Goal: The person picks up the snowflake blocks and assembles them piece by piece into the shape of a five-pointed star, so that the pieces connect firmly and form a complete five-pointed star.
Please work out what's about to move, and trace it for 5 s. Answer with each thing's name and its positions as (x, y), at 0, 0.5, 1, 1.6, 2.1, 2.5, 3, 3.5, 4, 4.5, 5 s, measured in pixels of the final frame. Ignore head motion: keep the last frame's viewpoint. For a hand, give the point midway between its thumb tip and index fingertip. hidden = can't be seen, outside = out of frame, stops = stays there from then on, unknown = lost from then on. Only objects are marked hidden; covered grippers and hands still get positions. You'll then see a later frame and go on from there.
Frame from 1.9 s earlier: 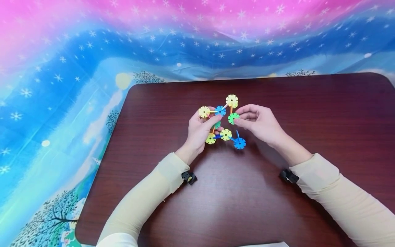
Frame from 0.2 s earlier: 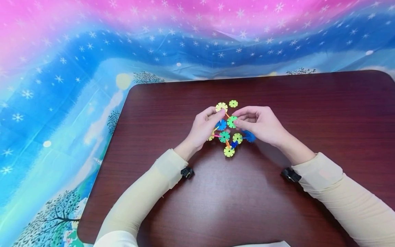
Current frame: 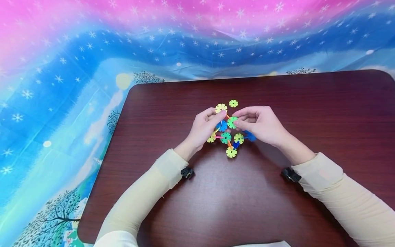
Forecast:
multicolored snowflake block assembly: (230, 132) (230, 133) (230, 135) (220, 127) (199, 138) (187, 148) (187, 145) (202, 140) (218, 129) (221, 132) (223, 133)
red snowflake block with white connectors: hidden hidden hidden hidden hidden (199, 132) (204, 124) (223, 112) (235, 110) stops
left hand: (226, 116) (226, 118) (227, 120) (216, 112) (195, 123) (185, 131) (184, 130) (200, 120) (212, 111) (221, 115) (224, 120)
right hand: (236, 120) (235, 121) (235, 122) (239, 105) (218, 116) (203, 131) (205, 126) (224, 113) (237, 111) (240, 107) (240, 107)

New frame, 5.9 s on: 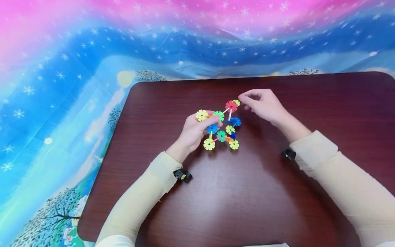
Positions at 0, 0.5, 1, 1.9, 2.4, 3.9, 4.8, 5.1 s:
multicolored snowflake block assembly: (219, 130) (216, 130) (221, 129) (228, 124) (234, 124) (236, 134) (231, 133) (232, 131)
red snowflake block with white connectors: (231, 106) (228, 107) (230, 107) (230, 98) (233, 98) (227, 111) (220, 109) (219, 106)
yellow-green snowflake block: (236, 103) (236, 102) (240, 105) (244, 114) (240, 115) (238, 125) (230, 122) (232, 117)
left hand: (221, 116) (215, 114) (217, 114) (221, 109) (227, 110) (237, 118) (229, 118) (230, 114)
right hand: (241, 98) (236, 102) (240, 104) (247, 112) (243, 114) (240, 115) (243, 114) (245, 112)

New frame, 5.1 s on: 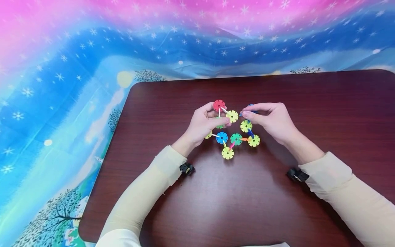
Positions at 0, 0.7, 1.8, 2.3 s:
red snowflake block with white connectors: (219, 106) (220, 103) (223, 105) (227, 108)
left hand: (230, 115) (232, 111) (236, 112) (238, 118)
right hand: (246, 112) (247, 108) (247, 110) (257, 111)

